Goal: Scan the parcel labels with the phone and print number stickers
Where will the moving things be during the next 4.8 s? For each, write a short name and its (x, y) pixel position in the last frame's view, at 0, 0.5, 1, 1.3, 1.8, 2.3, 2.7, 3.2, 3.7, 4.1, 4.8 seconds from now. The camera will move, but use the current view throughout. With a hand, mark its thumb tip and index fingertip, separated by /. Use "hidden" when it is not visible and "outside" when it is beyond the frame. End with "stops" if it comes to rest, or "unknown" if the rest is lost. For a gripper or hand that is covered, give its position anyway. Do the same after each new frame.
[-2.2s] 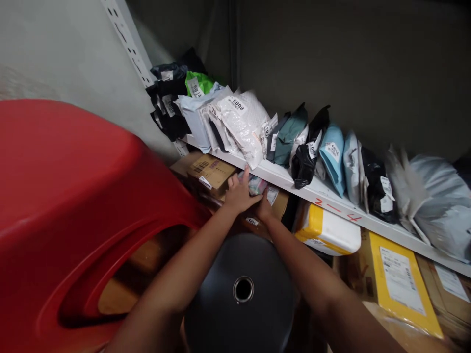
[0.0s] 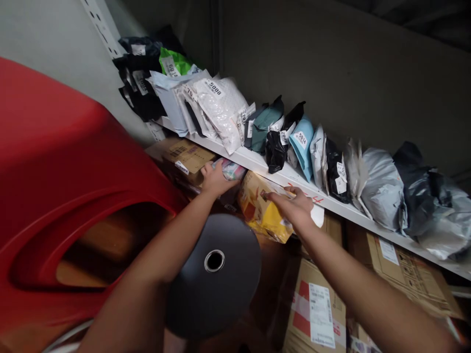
yellow printed bread box: (265, 208) (251, 193) (256, 190) stops
left hand: (240, 182)/(223, 161) (237, 180)/(221, 161) (241, 183)/(228, 164) (246, 182)/(228, 165) (322, 238)/(317, 235) outside outside outside outside outside (329, 345)/(326, 310)
right hand: (268, 194)/(281, 189) (254, 212)/(252, 201) (256, 221)/(267, 199) (339, 293)/(336, 268) outside outside outside outside outside outside outside

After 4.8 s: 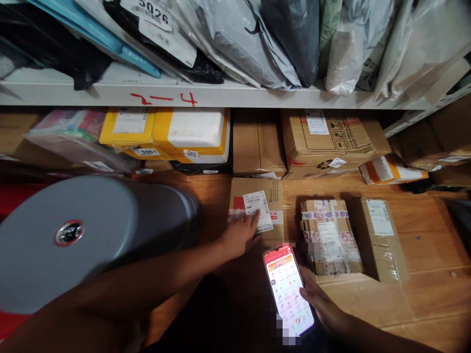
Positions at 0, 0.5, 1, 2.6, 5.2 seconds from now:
smartphone: (288, 291) (287, 290) (287, 289) (275, 284) (265, 252)
left hand: (259, 235)/(258, 212) (257, 235)/(257, 216) (257, 235)/(257, 216) (256, 253)/(262, 233) (247, 223)/(249, 240)
right hand: (301, 288)/(287, 265) (298, 288)/(285, 262) (297, 288)/(285, 261) (282, 272)/(273, 256) (278, 238)/(267, 234)

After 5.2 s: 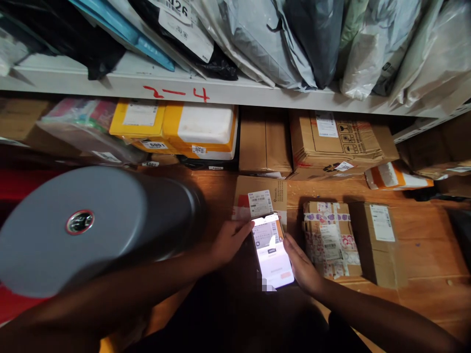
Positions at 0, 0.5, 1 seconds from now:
smartphone: (272, 252) (285, 256) (300, 250)
cardboard box with red tape: (260, 203) (260, 206) (258, 217)
left hand: (254, 222)/(254, 239) (235, 208)/(233, 199) (240, 177)/(241, 179)
right hand: (283, 238)/(271, 233) (294, 233)/(268, 249) (298, 241)/(289, 246)

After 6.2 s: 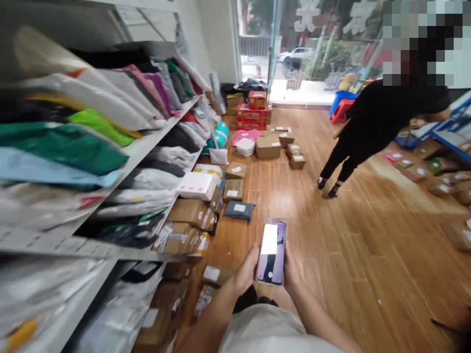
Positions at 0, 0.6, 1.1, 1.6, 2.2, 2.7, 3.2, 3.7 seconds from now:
smartphone: (272, 252) (303, 189) (379, 177) (439, 172) outside outside outside outside
left hand: (258, 241)/(277, 242) (293, 179)/(303, 184) (378, 164)/(382, 178) (436, 161)/(436, 171) outside outside outside outside
right hand: (284, 238)/(268, 241) (311, 185)/(306, 185) (380, 174)/(384, 173) (450, 169)/(449, 168) outside outside outside outside

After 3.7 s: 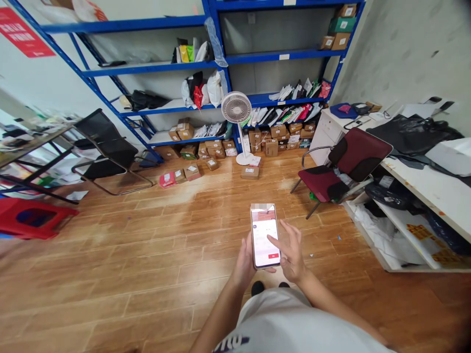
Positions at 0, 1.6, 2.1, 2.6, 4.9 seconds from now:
smartphone: (265, 235) (275, 140) (274, 154) (273, 160) (267, 158)
small white and pink box: (255, 161) (255, 161) (255, 161) (253, 159) (264, 156)
right hand: (281, 259)/(268, 237) (279, 136)/(273, 141) unknown

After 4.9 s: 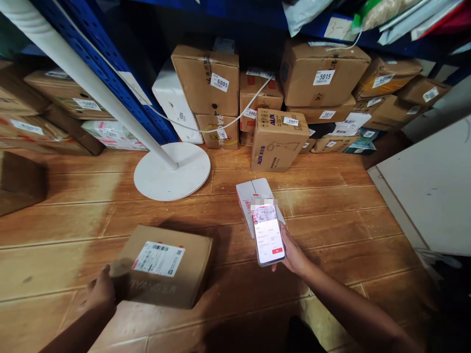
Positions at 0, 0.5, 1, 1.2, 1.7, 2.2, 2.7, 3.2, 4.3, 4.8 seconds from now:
smartphone: (267, 232) (270, 236) (269, 237) (270, 237) (271, 236) (269, 237) (269, 262) hidden (212, 275) (212, 275)
right hand: (280, 228)/(268, 221) (271, 258)/(272, 224) (266, 263)/(272, 227) (267, 264)/(272, 226) (267, 262)/(274, 225) (272, 264)/(273, 224) (276, 285)/(270, 247) unknown

